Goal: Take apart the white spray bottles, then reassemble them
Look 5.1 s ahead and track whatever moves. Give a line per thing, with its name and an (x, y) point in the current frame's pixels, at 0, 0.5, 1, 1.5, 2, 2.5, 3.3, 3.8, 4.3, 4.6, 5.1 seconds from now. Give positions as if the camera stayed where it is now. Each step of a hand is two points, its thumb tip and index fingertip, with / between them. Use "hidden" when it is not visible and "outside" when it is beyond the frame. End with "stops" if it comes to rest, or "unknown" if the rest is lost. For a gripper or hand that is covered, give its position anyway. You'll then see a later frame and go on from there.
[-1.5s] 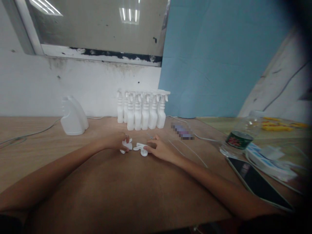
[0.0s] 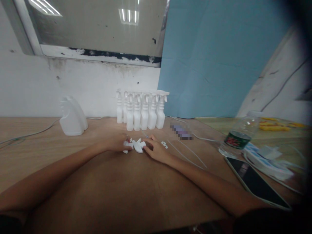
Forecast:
small screwdriver: hidden hidden hidden (163, 128) (164, 110) (160, 101) (151, 82) (169, 86) (159, 94) (156, 95) (194, 75)
white plastic bottle: (130, 118) (130, 118) (130, 118) (130, 118) (123, 116) (141, 123) (136, 122) (139, 119) (132, 122) (131, 122) (114, 118)
white trigger spray head: (130, 96) (130, 96) (130, 96) (130, 97) (123, 93) (145, 82) (145, 89) (152, 83) (146, 91) (142, 93) (179, 63)
left hand: (132, 148)/(130, 143) (130, 149)/(128, 142) (130, 140)/(126, 134) (131, 106)/(129, 104) (125, 103)/(123, 103) (145, 108)/(143, 105) (141, 113)/(144, 111) (147, 111)/(147, 100) (140, 116)/(143, 107) (135, 118)/(140, 111) (121, 111)/(119, 106)
right hand: (145, 147)/(141, 142) (142, 147)/(139, 143) (144, 146)/(142, 137) (159, 129)/(157, 126) (155, 107)/(154, 109) (147, 92)/(148, 96) (144, 99)/(146, 98) (147, 90)/(156, 94) (141, 98)/(151, 89) (138, 104)/(148, 88) (170, 75)/(184, 62)

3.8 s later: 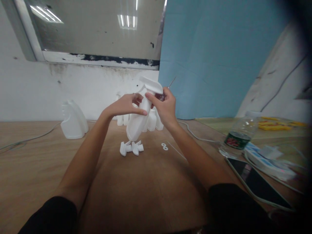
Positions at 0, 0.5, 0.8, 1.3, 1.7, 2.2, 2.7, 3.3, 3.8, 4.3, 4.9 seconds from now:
small screwdriver: (167, 89) (158, 97) (155, 98) (190, 79) (208, 71) (202, 81) (197, 84) (175, 88) (162, 100) (187, 121) (187, 122)
white plastic bottle: (138, 122) (132, 125) (130, 125) (113, 122) (98, 120) (96, 121) stops
white trigger spray head: (150, 86) (145, 95) (140, 97) (175, 68) (193, 62) (181, 75) (174, 83) (161, 88) (140, 104) (139, 127) (137, 154)
thin translucent dip tube: hidden hidden hidden (146, 93) (175, 101) (192, 111) (195, 117) (189, 121) (184, 122) (182, 123) (193, 149)
left hand: (147, 113)/(146, 103) (139, 118)/(142, 110) (135, 121)/(139, 114) (121, 114)/(118, 109) (103, 110)/(95, 109) (95, 109)/(91, 109) (96, 108)/(92, 110) (107, 95)/(103, 94) (146, 100)/(140, 108) unknown
right hand: (145, 93)/(154, 97) (140, 101)/(150, 93) (138, 107)/(147, 91) (167, 79)/(181, 67) (191, 71)/(204, 66) (179, 81)/(187, 76) (179, 83)/(184, 81) (165, 92)/(169, 85) (143, 110)/(150, 108) (173, 124)/(181, 124) (179, 117)/(174, 120)

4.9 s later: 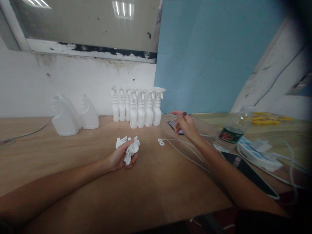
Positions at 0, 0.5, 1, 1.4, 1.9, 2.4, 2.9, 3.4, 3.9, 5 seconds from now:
small screwdriver: (183, 117) (160, 151) (156, 163) (163, 154) (164, 149) (161, 158) (154, 164) (158, 162) (172, 138) (170, 145)
white trigger spray head: (132, 150) (132, 149) (133, 151) (133, 155) (134, 156) (131, 148) (128, 149) (127, 143) (113, 130) (114, 137)
small white ring gasket: hidden hidden hidden hidden hidden hidden hidden (142, 142) hidden (167, 158)
left hand: (135, 139)/(137, 153) (135, 138)/(136, 151) (137, 139)/(137, 151) (139, 142)/(138, 152) (141, 144)/(139, 153) (135, 138)/(132, 154) (135, 137)/(135, 153) (135, 141)/(133, 140) (118, 126)/(118, 126) (119, 131)/(118, 130)
right hand: (175, 112)/(171, 115) (154, 150)/(150, 150) (150, 155)/(152, 163) (153, 148)/(151, 155) (154, 143)/(155, 151) (152, 154)/(142, 153) (145, 161)/(136, 150) (150, 152)/(139, 145) (161, 134)/(162, 142) (162, 136)/(166, 153)

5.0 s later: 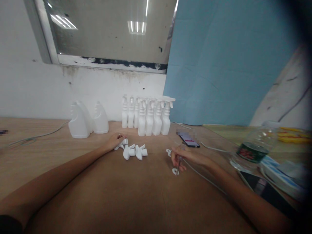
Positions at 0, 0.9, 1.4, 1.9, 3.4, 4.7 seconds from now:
small screwdriver: (179, 158) (184, 144) (186, 142) (173, 123) (161, 106) (165, 109)
white plastic bottle: (141, 124) (141, 124) (141, 124) (138, 119) (129, 126) (130, 128)
white trigger spray head: (122, 144) (116, 152) stops
white trigger spray head: (143, 103) (143, 103) (143, 103) (137, 94) (152, 105) (152, 109)
small white ring gasket: (175, 172) (174, 160) stops
left hand: (126, 137)/(126, 136) (128, 136)/(127, 135) (142, 110)/(140, 108) (140, 106)/(138, 105) (146, 122)/(143, 117) (142, 125)/(147, 121)
right hand: (171, 147)/(174, 166) (171, 140)/(173, 153) (173, 138)/(175, 151) (162, 119)/(161, 126) (146, 111)/(149, 107) (152, 117)/(151, 111)

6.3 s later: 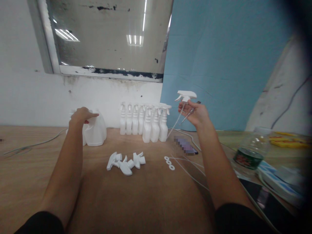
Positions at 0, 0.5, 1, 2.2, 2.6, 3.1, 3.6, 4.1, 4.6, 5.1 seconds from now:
small screwdriver: (191, 112) (191, 112) (191, 109) (181, 143) (185, 140) (169, 162) (169, 171) (171, 169) (171, 166) (167, 164)
white trigger spray head: (186, 96) (181, 99) (180, 97) (149, 170) (146, 163) (144, 163) (143, 163) (144, 167) (145, 170) (141, 168)
thin translucent dip tube: (176, 122) (182, 129) (181, 130) (190, 163) (191, 173) stops
right hand: (186, 99)/(187, 101) (183, 99)/(187, 104) (183, 95)/(186, 103) (172, 138)/(171, 141) (179, 126)/(175, 135) (160, 154)/(157, 163) (158, 165)/(161, 172) (160, 160)/(161, 172) (158, 158)/(161, 169) (160, 154)/(158, 166)

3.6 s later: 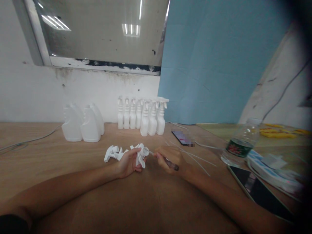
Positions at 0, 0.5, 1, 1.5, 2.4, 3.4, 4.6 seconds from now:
small screwdriver: (166, 161) (167, 159) (167, 157) (164, 155) (162, 179) (158, 172) (170, 142)
white trigger spray head: (141, 155) (142, 159) (143, 161) (139, 160) (139, 160) (140, 156) (148, 171)
left hand: (142, 148)/(145, 156) (148, 154)/(144, 160) (150, 157)/(145, 161) (144, 149)/(140, 161) (143, 149)/(140, 161) (142, 145)/(142, 156) (153, 171)/(152, 167)
right hand: (155, 156)/(158, 162) (158, 151)/(158, 162) (156, 149)/(159, 159) (157, 146)/(156, 157) (152, 172)/(149, 174) (149, 162)/(142, 158) (164, 135)/(160, 144)

